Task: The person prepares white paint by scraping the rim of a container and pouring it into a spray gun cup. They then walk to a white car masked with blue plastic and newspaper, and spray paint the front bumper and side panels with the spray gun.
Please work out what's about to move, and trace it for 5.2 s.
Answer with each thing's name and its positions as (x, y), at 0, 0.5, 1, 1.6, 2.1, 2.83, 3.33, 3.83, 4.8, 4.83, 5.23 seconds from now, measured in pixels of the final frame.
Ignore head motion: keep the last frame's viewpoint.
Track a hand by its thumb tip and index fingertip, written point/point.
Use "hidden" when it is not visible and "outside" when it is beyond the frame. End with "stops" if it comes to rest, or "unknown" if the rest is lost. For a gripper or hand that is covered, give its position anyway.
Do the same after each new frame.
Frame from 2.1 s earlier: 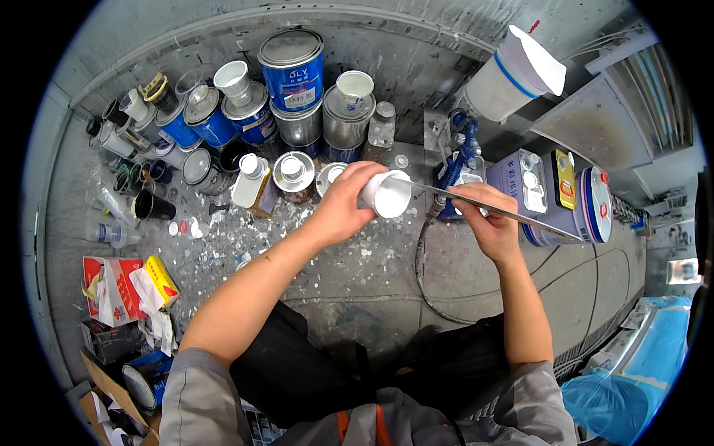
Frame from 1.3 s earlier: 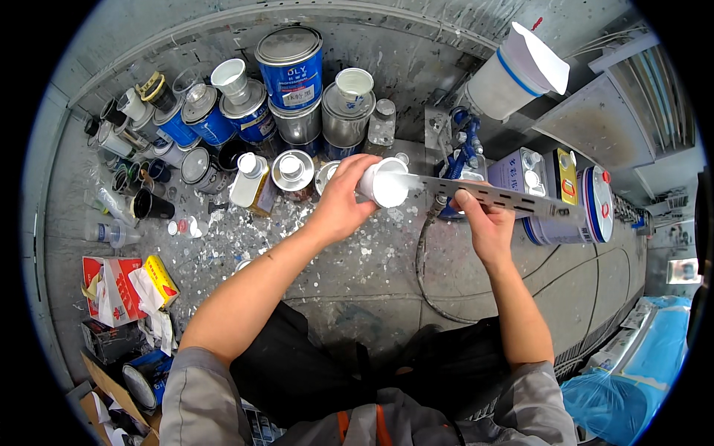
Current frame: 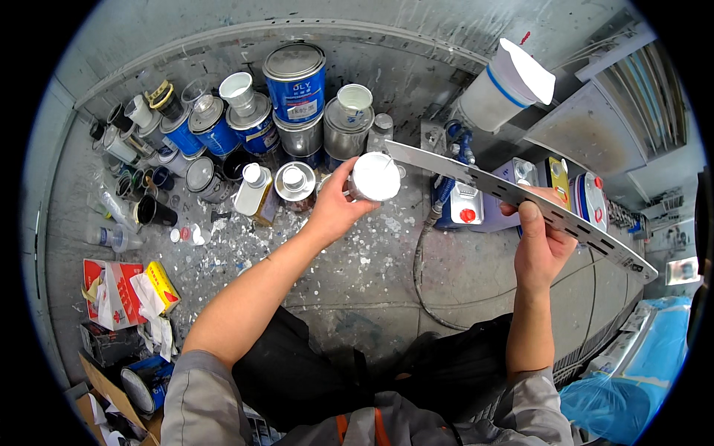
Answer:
small plastic mixing cup: (374, 178) (383, 201) (402, 237) (396, 239) (411, 237) (482, 250) (470, 251) (456, 240) (423, 215) (421, 216) (420, 228)
slotted metal mixing stick: (524, 202) (515, 191) (470, 153) (458, 136) (480, 138) (560, 169) (552, 183) (534, 159) (489, 111) (486, 111) (497, 128)
purple rectangular thinner can: (509, 187) (509, 187) (509, 187) (515, 195) (525, 201) (587, 296) (574, 306) (569, 310) (519, 204) (517, 200) (513, 189)
left hand: (375, 207)/(357, 159) (380, 233)/(380, 180) (396, 270)/(405, 222) (395, 274)/(396, 218) (410, 273)/(412, 218) (476, 282)/(481, 226) (462, 281)/(471, 229) unknown
right hand: (521, 208)/(519, 190) (477, 197)/(474, 200) (578, 161)/(561, 163) (512, 176)/(525, 172) (507, 202)/(533, 183) (571, 323)/(559, 272) (551, 321)/(532, 274) (545, 319)/(526, 273) (509, 208)/(533, 184) (507, 204)/(531, 182) (506, 183)/(526, 171)

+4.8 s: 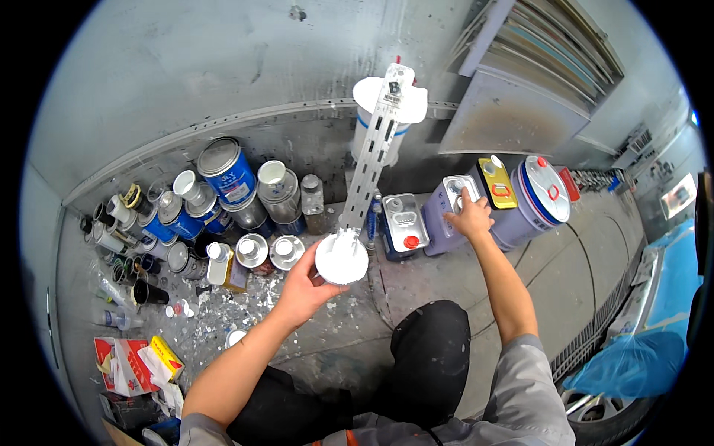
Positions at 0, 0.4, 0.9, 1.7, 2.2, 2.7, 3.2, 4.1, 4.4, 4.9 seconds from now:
small plastic mixing cup: (341, 260) (345, 269) (343, 269) (332, 264) (333, 263) (332, 262) (329, 260) (334, 259) (327, 254) (328, 255)
slotted metal mixing stick: (375, 152) (390, 163) (405, 216) (378, 219) (381, 222) (387, 213) (381, 216) (380, 234) (386, 237) (387, 236)
purple rectangular thinner can: (451, 214) (439, 207) (365, 218) stops
left hand: (348, 290)/(333, 240) (349, 298)/(338, 250) (344, 299)/(335, 251) (334, 292)/(323, 246) (335, 291)/(323, 246) (335, 290)/(322, 245) (337, 289)/(323, 245) (336, 285)/(320, 242) (332, 280)/(315, 239) (332, 278)/(315, 238)
right hand: (446, 220)/(466, 191) (434, 203)/(454, 184) (369, 248)/(361, 238) (341, 257)/(343, 253) (343, 254)/(345, 249) (347, 246)/(349, 243) (344, 254)/(345, 249) (338, 256)/(338, 252) (345, 262)/(341, 255) (346, 255)/(342, 248)

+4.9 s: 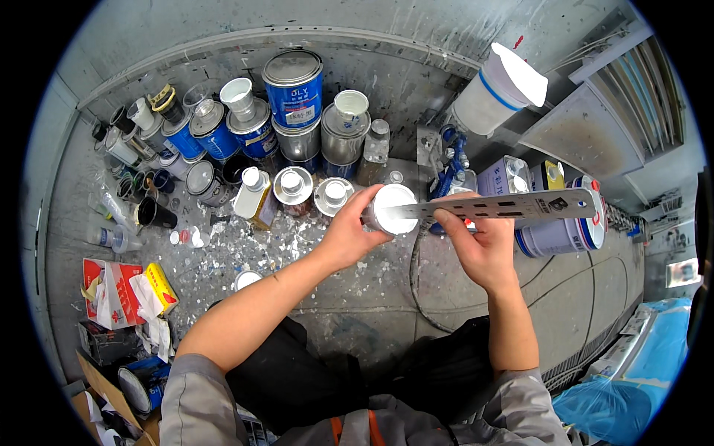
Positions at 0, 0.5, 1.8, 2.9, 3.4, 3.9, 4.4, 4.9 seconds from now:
right hand: (440, 216)/(439, 206) (448, 210)/(447, 202) (437, 220)/(436, 210) (435, 224)/(432, 213) (449, 212)/(446, 203) (444, 213)/(445, 207) (431, 217)/(431, 208) (452, 207)/(451, 199)

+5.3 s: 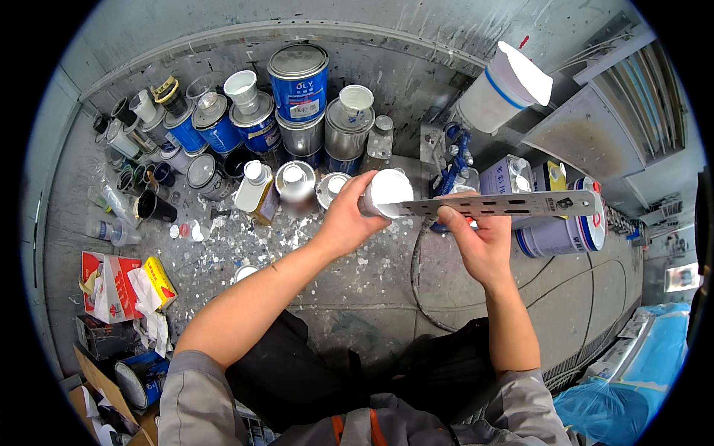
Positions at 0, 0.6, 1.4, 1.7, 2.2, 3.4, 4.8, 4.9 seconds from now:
small plastic mixing cup: (387, 194) (385, 190) (382, 183) (382, 184) hidden (389, 173) (367, 160) (367, 161)
slotted metal mixing stick: (493, 205) (491, 192) (535, 196) (542, 196) (545, 198) (455, 180) (482, 173) (481, 165)
right hand: (443, 213)/(440, 206) (454, 194)/(446, 199) (532, 199)/(525, 185) (540, 200)/(533, 185) (542, 201)/(535, 186) (486, 184)/(481, 188) (509, 178)/(502, 181) (513, 176)/(505, 177)

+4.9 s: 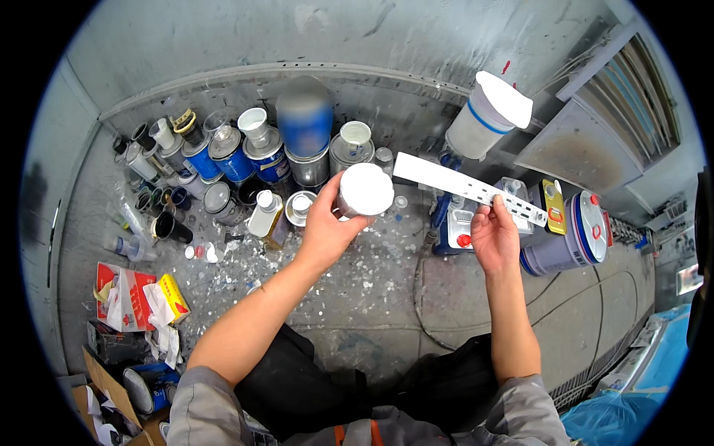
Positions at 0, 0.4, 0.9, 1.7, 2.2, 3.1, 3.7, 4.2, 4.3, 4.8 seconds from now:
small plastic mixing cup: (365, 191) (396, 196) (386, 189) (368, 182) (414, 65) (468, 59) (480, 57) (506, 61) (503, 61) (480, 46)
slotted metal mixing stick: (471, 190) (443, 199) (475, 200) (458, 199) (437, 241) (406, 238) (401, 240) (401, 243) (401, 243) (408, 248)
left hand: (373, 219)/(351, 174) (406, 230)/(390, 186) (396, 223)/(378, 172) (383, 214)/(359, 169) (434, 95)/(409, 56) (468, 80)/(470, 37) (464, 68)/(494, 37) (489, 62)/(533, 58) (488, 66)/(527, 56) (495, 72)/(473, 33)
right hand: (502, 197)/(494, 199) (485, 209)/(482, 200) (501, 210)/(503, 195) (490, 208)/(492, 194) (429, 244)/(425, 239) (399, 253)/(394, 248) (397, 255)/(390, 248) unknown

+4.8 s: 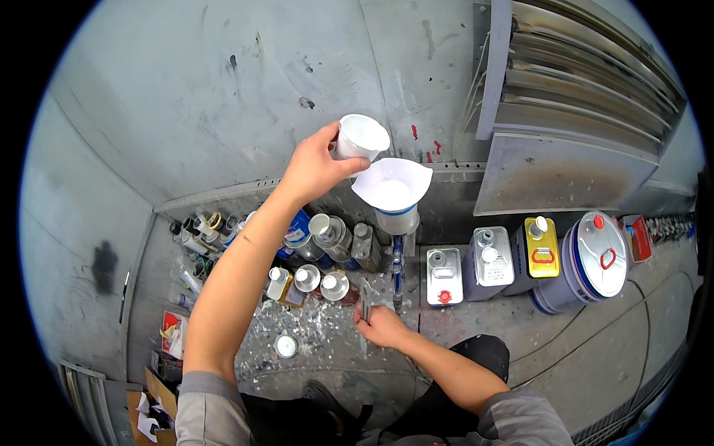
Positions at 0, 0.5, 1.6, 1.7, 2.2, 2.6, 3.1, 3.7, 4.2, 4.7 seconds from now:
small plastic mixing cup: (360, 139) (356, 138) (323, 310) (325, 312) (317, 307) stops
slotted metal mixing stick: (365, 311) (365, 313) (393, 329) (390, 332) (358, 325) (352, 309) (360, 305) (359, 300) stops
white paper paint strainer: (392, 184) (392, 184) (392, 184) (392, 184) (392, 184) (394, 182) (386, 163) (391, 166) (387, 162) (384, 157)
left hand: (366, 167)/(351, 131) (361, 144)/(353, 134) (333, 319)/(320, 308) (332, 322)/(317, 310) (300, 257)/(293, 238) (357, 202)/(362, 190) (347, 193)/(349, 184) (345, 196)/(349, 186) (342, 194)/(347, 184) (338, 190)/(344, 180)
right hand: (360, 322)/(359, 317) (360, 324)/(360, 321) (380, 337)/(376, 333) (378, 341)/(374, 337) (351, 332)/(357, 327) (336, 326)/(352, 320) (341, 319)/(358, 319) (342, 311)/(356, 316) stops

